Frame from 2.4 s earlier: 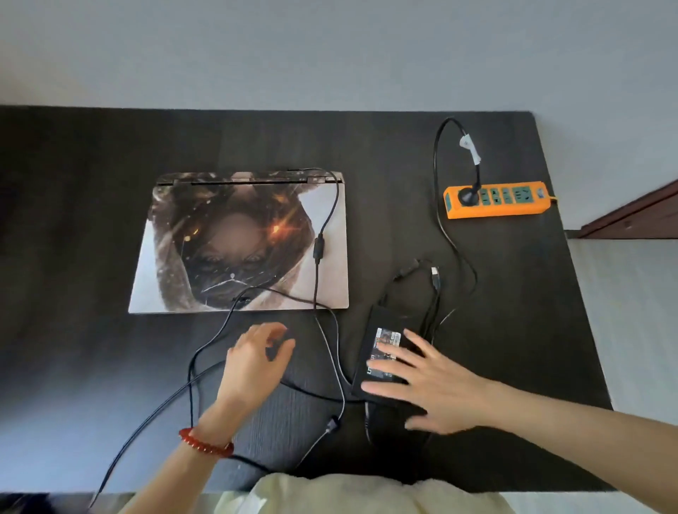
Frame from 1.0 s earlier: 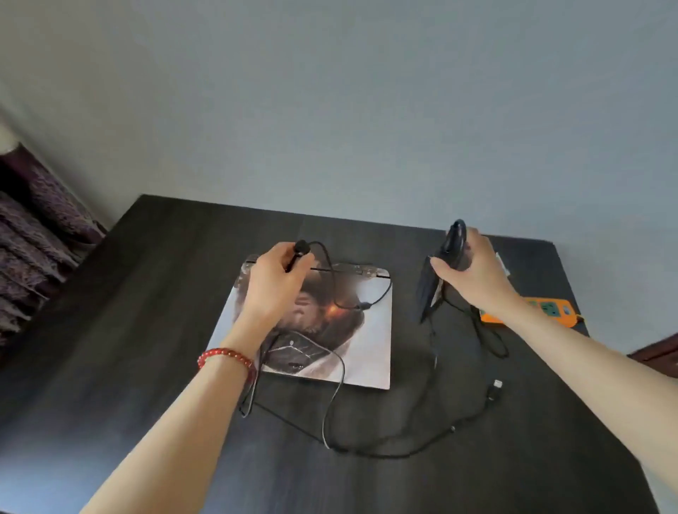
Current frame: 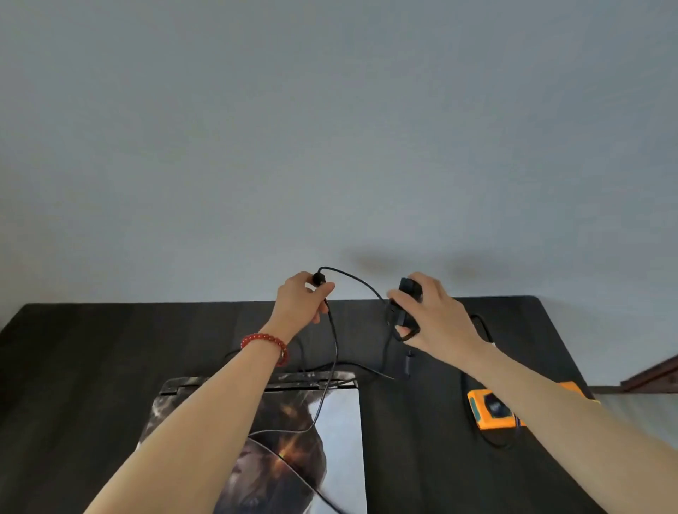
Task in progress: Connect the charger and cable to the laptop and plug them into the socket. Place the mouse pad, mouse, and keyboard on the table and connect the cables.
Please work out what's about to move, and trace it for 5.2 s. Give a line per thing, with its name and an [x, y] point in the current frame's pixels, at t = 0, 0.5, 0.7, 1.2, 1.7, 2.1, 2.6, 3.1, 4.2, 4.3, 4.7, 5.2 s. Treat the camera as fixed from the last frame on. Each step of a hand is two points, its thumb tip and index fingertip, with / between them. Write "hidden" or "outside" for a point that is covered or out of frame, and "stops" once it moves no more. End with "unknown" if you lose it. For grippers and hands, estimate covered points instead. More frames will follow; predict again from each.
black laptop power adapter: [406, 307] [413, 320] [404, 321] stops
long black USB cable: [281, 459] [281, 459] [238, 427] [217, 394] [92, 421] [132, 423] stops
left hand: [330, 282]/[322, 285] [257, 339]/[262, 335] [228, 415]/[222, 399] [195, 392]/[201, 393] [109, 424]/[105, 419] [256, 396]/[247, 364] [245, 417]/[235, 390] outside unknown
right hand: [400, 330]/[393, 294] [381, 347]/[357, 313] [377, 353]/[357, 315] [304, 412]/[292, 397] [383, 356]/[384, 366] [328, 397]/[306, 379] [317, 384]/[314, 376] outside unknown

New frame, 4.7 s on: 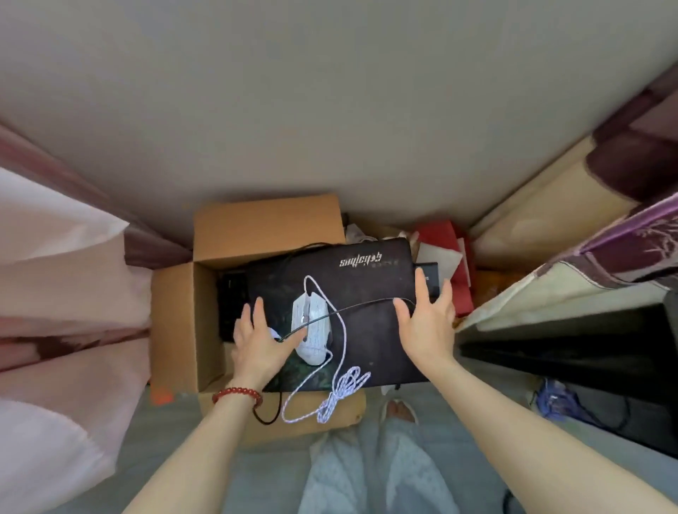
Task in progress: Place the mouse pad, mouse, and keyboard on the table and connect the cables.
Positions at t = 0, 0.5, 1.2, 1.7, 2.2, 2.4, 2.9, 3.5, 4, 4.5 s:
black mouse pad with green pattern: [344, 316] [346, 320] [268, 311] hidden hidden hidden hidden hidden hidden hidden
white wired mouse: [310, 327] [308, 316] [235, 321] hidden hidden hidden hidden hidden hidden hidden
black wired keyboard: [235, 305] [323, 304] [311, 262] outside hidden hidden hidden outside stops
left hand: [303, 327]/[258, 295] [338, 327]/[302, 284] [264, 339]/[234, 283] unknown
right hand: [397, 297]/[420, 269] [387, 297]/[432, 288] [275, 278]/[318, 243] unknown

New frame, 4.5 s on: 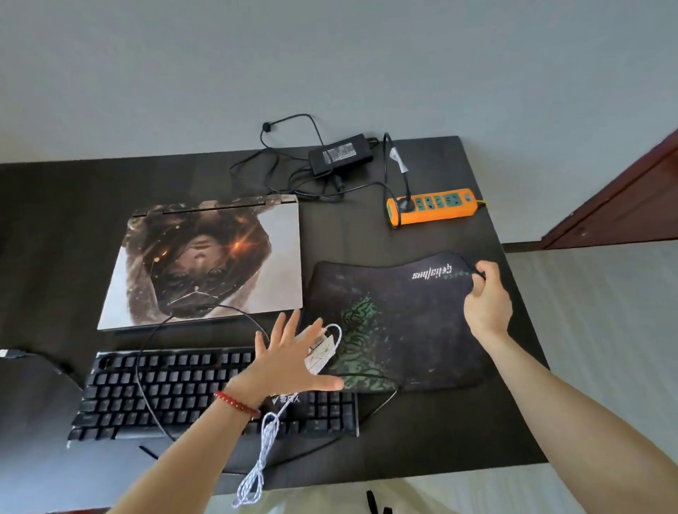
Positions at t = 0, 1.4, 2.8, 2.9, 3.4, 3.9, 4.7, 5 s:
black mouse pad with green pattern: [394, 323] [417, 306] [439, 304] stops
white wired mouse: [316, 355] [320, 330] [439, 298] [465, 288] [435, 280] [424, 295] [418, 294] [418, 294]
left hand: [342, 380]/[320, 316] [342, 313]/[315, 291] [394, 300]/[390, 299] [400, 316]/[391, 313] [382, 310]/[384, 308] [444, 314]/[442, 280] [453, 365]/[443, 359] [455, 360]/[460, 364]
right hand: [478, 276]/[479, 266] [498, 302]/[503, 284] [429, 314]/[455, 282] [454, 300]/[474, 282] [420, 288]/[449, 273] [422, 356]/[443, 357] [495, 313]/[506, 303] [488, 336]/[474, 333]

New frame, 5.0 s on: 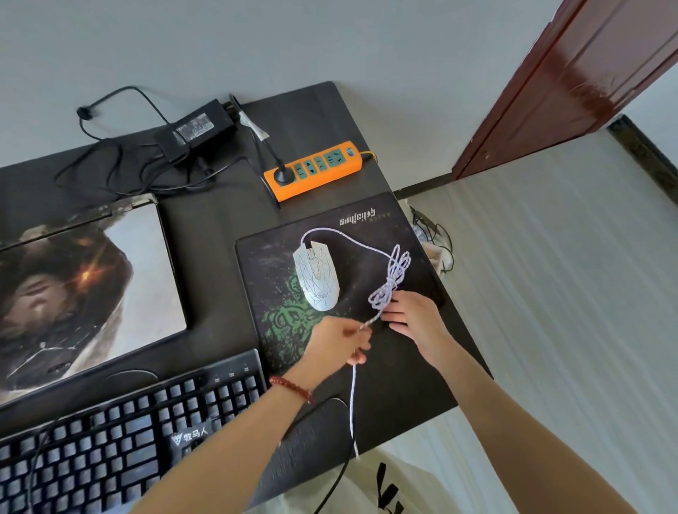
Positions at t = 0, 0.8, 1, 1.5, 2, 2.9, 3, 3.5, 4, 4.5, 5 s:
left hand: [364, 335]/[370, 336] [315, 307]/[327, 322] [268, 294]/[287, 290] [155, 259]/[150, 245] [158, 266]/[149, 244] [155, 263]/[148, 244] [154, 263]/[147, 244] [156, 264]/[149, 246] [155, 264]/[149, 244] [280, 309]/[279, 303] [254, 224]/[258, 230]
right hand: [394, 299]/[381, 298] [384, 279]/[383, 301] [339, 265]/[345, 282] [214, 231]/[217, 233] [195, 250]/[195, 245] [202, 250]/[198, 248] [202, 250]/[199, 249] [199, 250]/[195, 251] [234, 247]/[222, 231] [395, 305]/[379, 284] [346, 213]/[343, 200]

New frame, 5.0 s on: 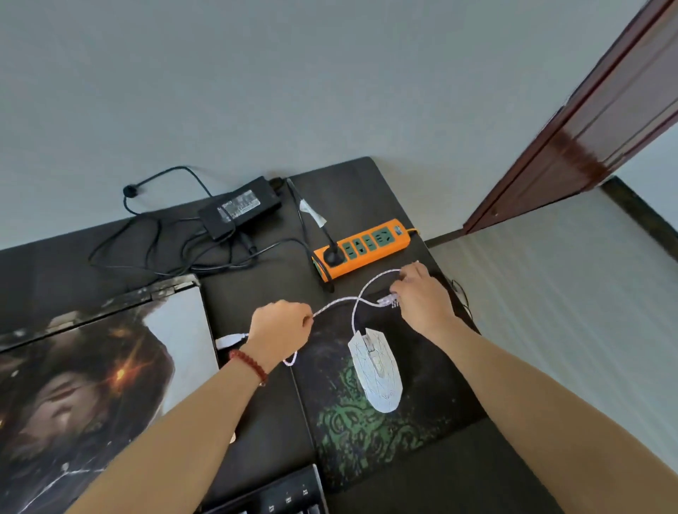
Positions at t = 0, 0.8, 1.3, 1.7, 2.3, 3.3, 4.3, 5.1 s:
left hand: [307, 310]/[307, 314] [264, 286]/[261, 268] outside outside outside outside outside outside
right hand: [399, 295]/[394, 280] [383, 307]/[378, 287] outside outside/[254, 504] outside outside outside outside

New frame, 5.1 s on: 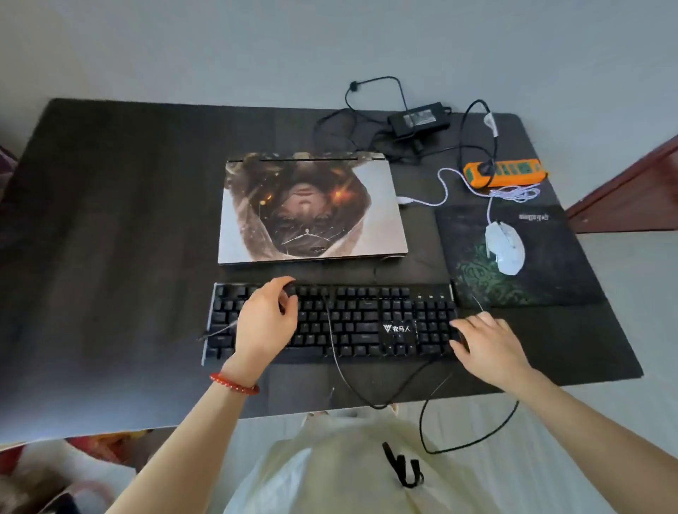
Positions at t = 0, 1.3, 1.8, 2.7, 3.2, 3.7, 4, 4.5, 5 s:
left hand: [291, 294]/[291, 279] [352, 301]/[348, 270] [57, 228]/[62, 206] [119, 233]/[118, 237] [141, 236]/[139, 221] [137, 175]/[153, 182] [200, 207]/[205, 203] [210, 208]/[215, 202] [211, 206]/[220, 201]
right hand: [452, 340]/[451, 317] [457, 263]/[445, 260] [232, 175]/[211, 168] [217, 318]/[221, 302] [181, 171]/[200, 189] [156, 224]/[161, 239] [239, 202]/[244, 189] [246, 216]/[251, 193] [246, 215]/[251, 195]

